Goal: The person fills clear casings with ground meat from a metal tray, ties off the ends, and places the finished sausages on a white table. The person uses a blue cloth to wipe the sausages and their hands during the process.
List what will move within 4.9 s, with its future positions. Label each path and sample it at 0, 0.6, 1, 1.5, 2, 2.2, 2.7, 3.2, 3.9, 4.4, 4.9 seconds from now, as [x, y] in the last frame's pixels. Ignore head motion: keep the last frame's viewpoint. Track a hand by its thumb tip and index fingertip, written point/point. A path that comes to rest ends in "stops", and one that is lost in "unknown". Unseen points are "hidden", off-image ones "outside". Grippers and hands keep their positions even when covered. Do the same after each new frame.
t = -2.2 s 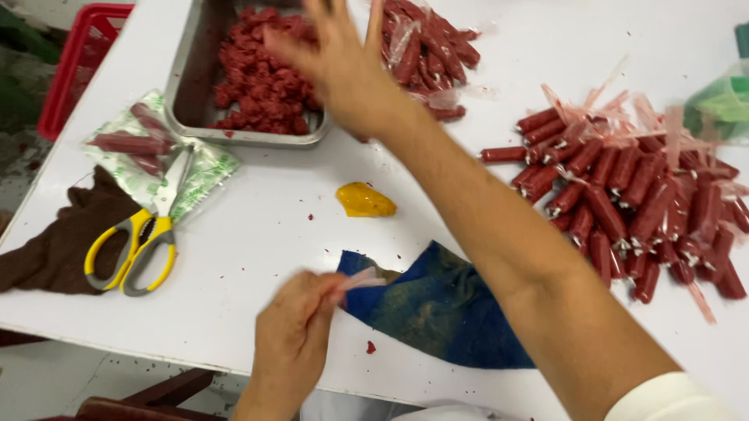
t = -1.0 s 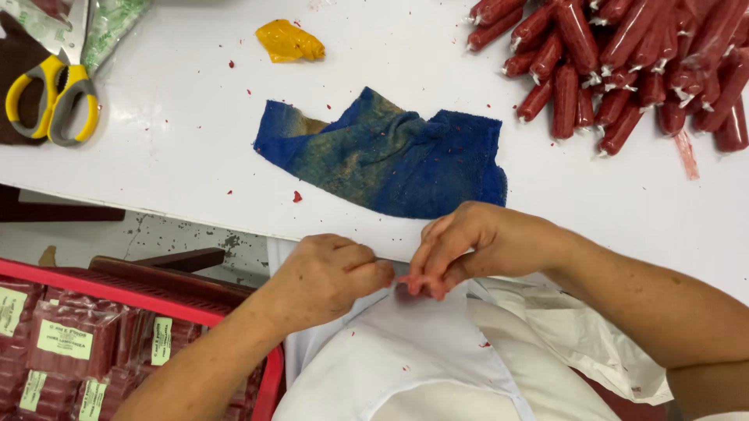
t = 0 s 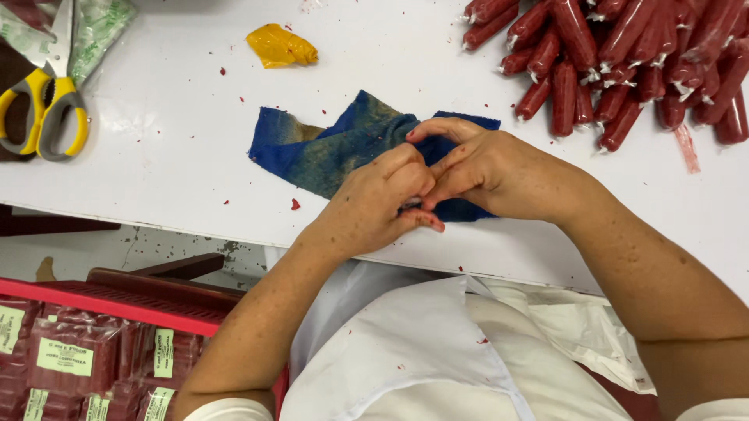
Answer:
red sausage in clear casing: [431, 175] [457, 161] [429, 168] outside hidden hidden hidden hidden hidden hidden hidden
red sausage in clear casing: hidden outside outside outside [419, 133] [402, 179] [371, 195] [330, 189] [199, 135] [134, 40] [375, 165]
left hand: [442, 223]/[418, 196] [456, 166]/[455, 157] [369, 74]/[362, 63] outside [364, 155]/[341, 112] [392, 196]/[393, 151] [396, 198]/[374, 212] [367, 194]/[373, 161] [264, 137]/[278, 117] [188, 29]/[195, 9] [281, 204]/[292, 181]
right hand: [437, 197]/[421, 204] [435, 167]/[449, 143] [422, 135]/[414, 145] [545, 41]/[552, 1] [485, 64]/[456, 55] [456, 79]/[418, 95] [417, 188]/[378, 170] [355, 158]/[362, 178] outside [226, 51]/[213, 68] [374, 171]/[380, 177]

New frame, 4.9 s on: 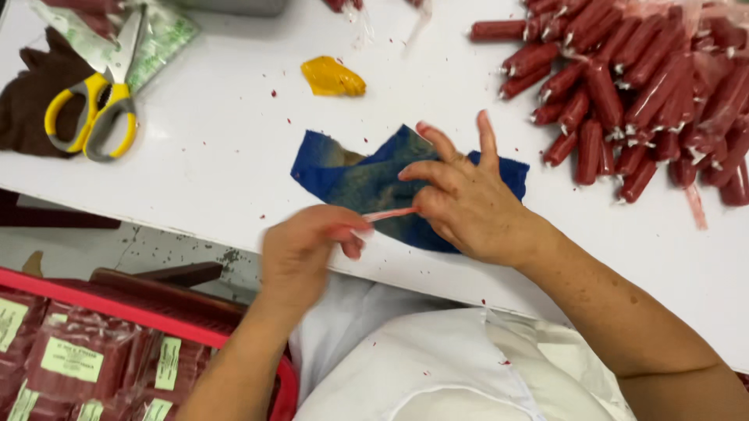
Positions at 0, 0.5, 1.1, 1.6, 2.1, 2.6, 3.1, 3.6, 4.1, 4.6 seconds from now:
red sausage in clear casing: [439, 205] [473, 306] [443, 172] [482, 206] [502, 194] [565, 137] hidden hidden hidden hidden
red sausage in clear casing: outside outside outside outside outside outside outside [417, 181] [402, 200] [379, 211]
left hand: [338, 230]/[345, 208] [416, 301]/[422, 301] [441, 201]/[444, 218] [474, 255]/[447, 217] [467, 191]/[471, 182] [397, 37]/[417, 30] [376, 16]/[363, 2] [426, 165]/[430, 178] [418, 207]/[397, 220] [397, 232]/[385, 146]
right hand: [418, 205]/[422, 211] [462, 312]/[457, 325] [450, 193]/[444, 194] [464, 227]/[453, 230] [452, 193]/[473, 167] [534, 127]/[523, 123] [496, 187]/[484, 157] [512, 87]/[491, 102] [428, 203]/[410, 178] [389, 201]/[400, 201]

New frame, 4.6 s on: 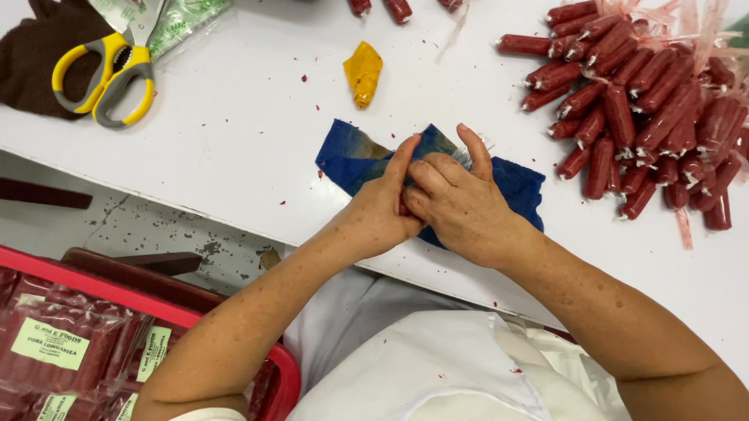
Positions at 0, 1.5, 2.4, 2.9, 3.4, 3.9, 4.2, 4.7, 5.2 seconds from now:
red sausage in clear casing: [404, 205] [259, 140] [461, 214] [482, 329] [475, 178] [520, 219] [512, 220] [498, 217] [648, 89]
red sausage in clear casing: [397, 8] [397, 8] [397, 8] [397, 8] [397, 8] [397, 8] [397, 8] [397, 8] outside
left hand: [419, 228]/[412, 142] [314, 149]/[325, 148] [321, 237]/[344, 220] [433, 297]/[438, 304] [470, 222]/[462, 243] [460, 219]/[450, 238] [482, 255]/[456, 233] [471, 214]/[474, 210] outside
right hand: [413, 197]/[422, 197] outside [416, 245]/[410, 239] [497, 318]/[491, 327] [488, 213]/[477, 217] [482, 238]/[470, 246] [482, 239]/[465, 238] [452, 221]/[470, 196] [601, 90]/[594, 84]

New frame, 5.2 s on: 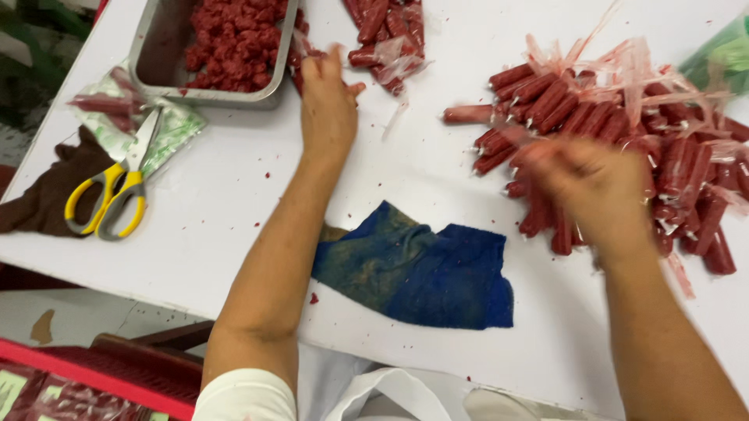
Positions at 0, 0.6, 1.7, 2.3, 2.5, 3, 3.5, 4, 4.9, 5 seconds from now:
red sausage in clear casing: [328, 72] [397, 264] [363, 301] [322, 312] [316, 269] [160, 212] [371, 244] [418, 344] [452, 312] [445, 303]
left hand: [355, 88]/[348, 59] [387, 271]/[402, 226] [390, 326]/[381, 260] [349, 341]/[370, 293] [352, 279]/[357, 247] [215, 197]/[222, 190] [301, 273]/[309, 270] [373, 378]/[383, 378] [433, 350]/[414, 314] [441, 350]/[418, 309]
right hand: [524, 163]/[517, 158] [435, 190]/[411, 168] [385, 292]/[381, 291] [383, 269]/[390, 270] [330, 256]/[339, 246] [225, 139]/[200, 152] [368, 244]/[376, 249] [410, 364]/[400, 380] [430, 322]/[424, 335] [430, 320]/[422, 331]

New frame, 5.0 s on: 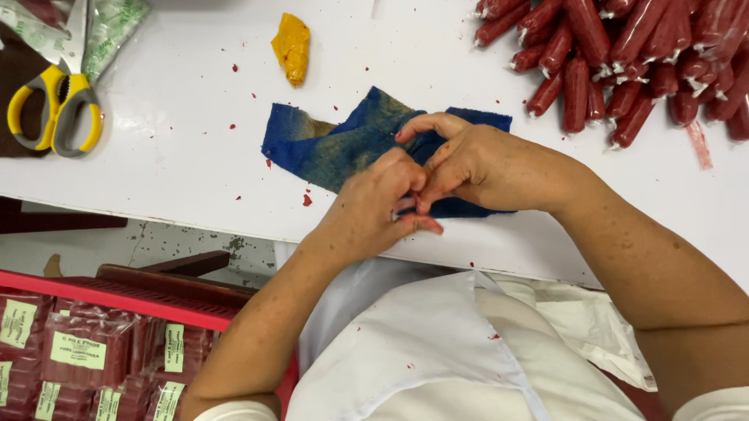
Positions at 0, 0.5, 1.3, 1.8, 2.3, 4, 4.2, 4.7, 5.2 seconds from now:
red sausage in clear casing: [442, 178] [451, 175] outside hidden hidden hidden hidden hidden hidden
red sausage in clear casing: hidden hidden outside [390, 112] [380, 172] [127, 141] [51, 45] [370, 159] [403, 219]
left hand: [440, 231]/[415, 193] [419, 174]/[416, 162] outside [365, 142]/[369, 96] [395, 176]/[391, 171] [191, 135]/[212, 148] [128, 40]/[142, 41] [274, 198]/[284, 182] [386, 282]/[392, 285]
right hand: [427, 198]/[420, 211] [412, 180]/[432, 151] outside [430, 82]/[408, 43] [540, 99]/[551, 38] unknown

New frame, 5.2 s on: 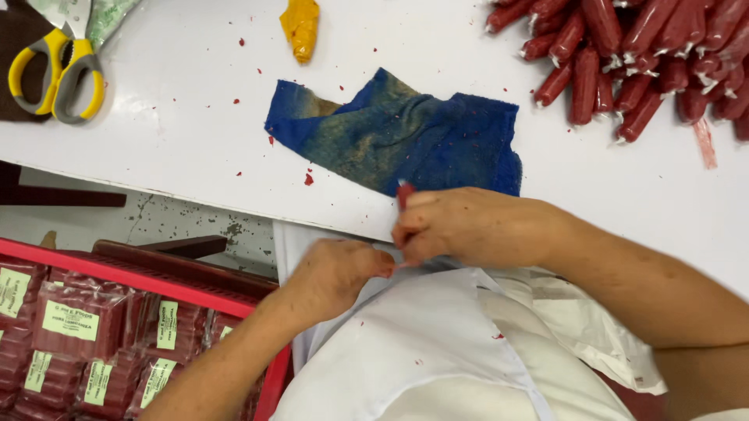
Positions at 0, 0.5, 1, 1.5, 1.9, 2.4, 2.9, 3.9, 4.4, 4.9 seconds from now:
red sausage in clear casing: [407, 205] [373, 152] [432, 156] [439, 139] [446, 130] outside hidden hidden hidden hidden
red sausage in clear casing: outside outside outside outside outside outside [395, 90] [369, 163] [319, 159] [224, 123]
left hand: [386, 268]/[392, 272] [418, 168]/[425, 183] [411, 176]/[406, 194] [437, 180]/[407, 161] [447, 122]/[451, 129] outside [365, 106]/[368, 60] [396, 179]/[390, 159] [361, 188]/[376, 149] [262, 128]/[281, 123]
right hand: [415, 252]/[410, 269] [422, 143]/[419, 145] [421, 155]/[413, 179] [418, 156]/[419, 148] [423, 130]/[427, 110] [538, 11]/outside [447, 9]/[412, 2] [406, 137]/[413, 148] [376, 108]/[391, 116] outside

